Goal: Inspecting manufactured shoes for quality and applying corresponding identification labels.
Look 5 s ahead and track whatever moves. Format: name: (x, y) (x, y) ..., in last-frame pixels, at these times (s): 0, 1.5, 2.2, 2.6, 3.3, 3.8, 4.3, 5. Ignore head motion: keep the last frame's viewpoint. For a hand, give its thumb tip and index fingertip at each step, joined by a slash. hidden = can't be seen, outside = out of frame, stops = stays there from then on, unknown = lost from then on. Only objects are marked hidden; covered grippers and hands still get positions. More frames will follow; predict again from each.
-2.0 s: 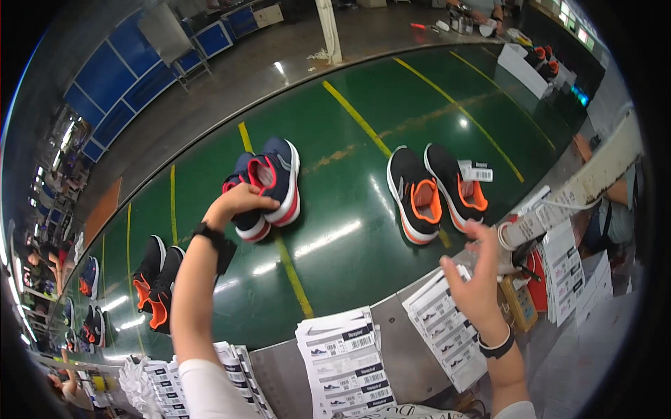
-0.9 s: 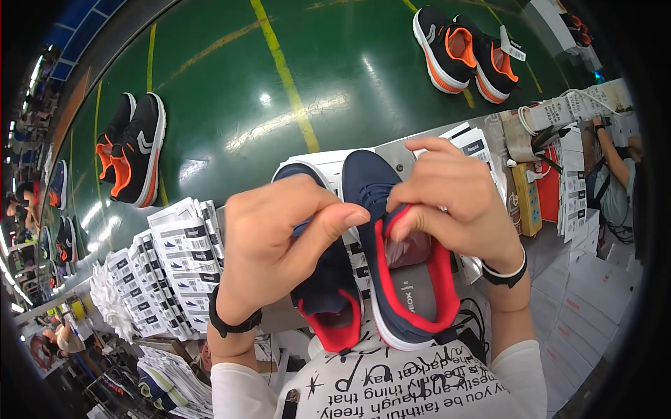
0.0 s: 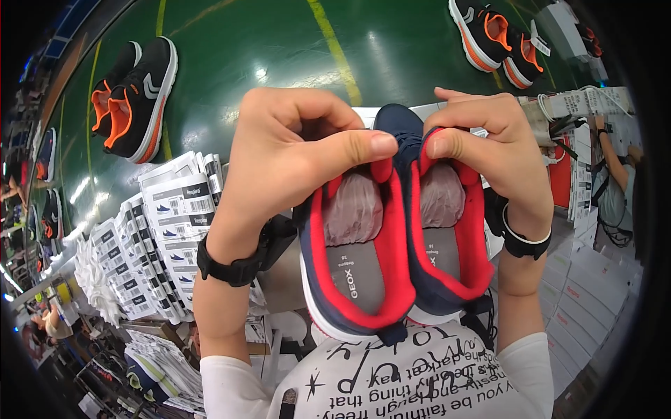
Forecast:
navy sneaker with red lining: (353, 236) (284, 345) (311, 32) (352, 53) (352, 53) (352, 53) (337, 33) (393, 27)
navy sneaker with red lining: (435, 215) (448, 238) (399, 13) (482, 22) stops
black and orange sneaker: (113, 89) (113, 89) (113, 89) (113, 89) (113, 89) (113, 89) (113, 89) (154, 51)
black and orange sneaker: (142, 102) (142, 102) (142, 102) (142, 102) (142, 102) (142, 102) (142, 102) (203, 59)
white barcode shoe label: (371, 214) (371, 214) (371, 214) (371, 214) (379, 214) (405, 239) outside outside
left hand: (383, 150)/(368, 151) (339, 273)/(297, 155) (292, 51)/(271, 20) (335, 252)/(316, 222) (341, 265)/(323, 193) (345, 260)/(320, 192) (393, 105)/(364, 63) (183, 81)/(164, 68)
right hand: (426, 145)/(423, 140) (527, 255)/(523, 189) (418, 35)/(416, 12) (433, 233)/(435, 212) (411, 218)/(419, 196) (441, 247)/(443, 240) outside/(448, 9) (516, 85)/(519, 64)

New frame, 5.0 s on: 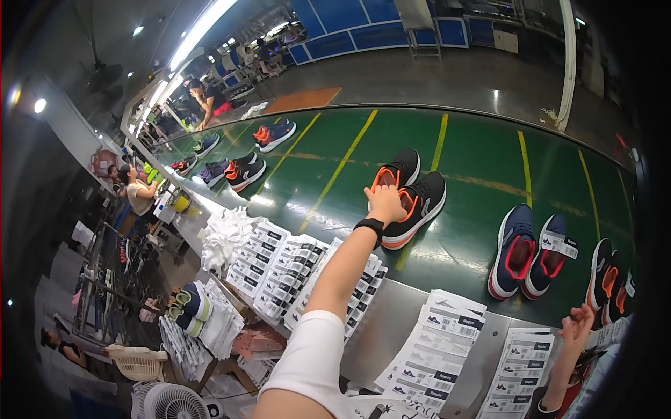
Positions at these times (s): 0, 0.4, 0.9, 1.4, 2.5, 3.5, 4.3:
black and orange sneaker: (394, 178) (428, 267) (447, 321) (445, 326) (451, 325) (451, 303) (446, 287)
black and orange sneaker: (415, 209) (467, 285) (477, 342) (480, 341) (477, 343) (519, 356) (519, 327)
left hand: (396, 210)/(391, 191) (441, 292)/(425, 284) (424, 402)/(441, 377) (422, 356)/(432, 330) (435, 358)/(447, 333) (439, 330)/(446, 283) (427, 266)/(438, 261)
right hand: (570, 320)/(583, 304) (474, 413)/(519, 350) (462, 382)/(491, 359) (474, 364)/(491, 354) (462, 375)/(478, 357) (506, 387)/(529, 350) (533, 328)/(532, 313)

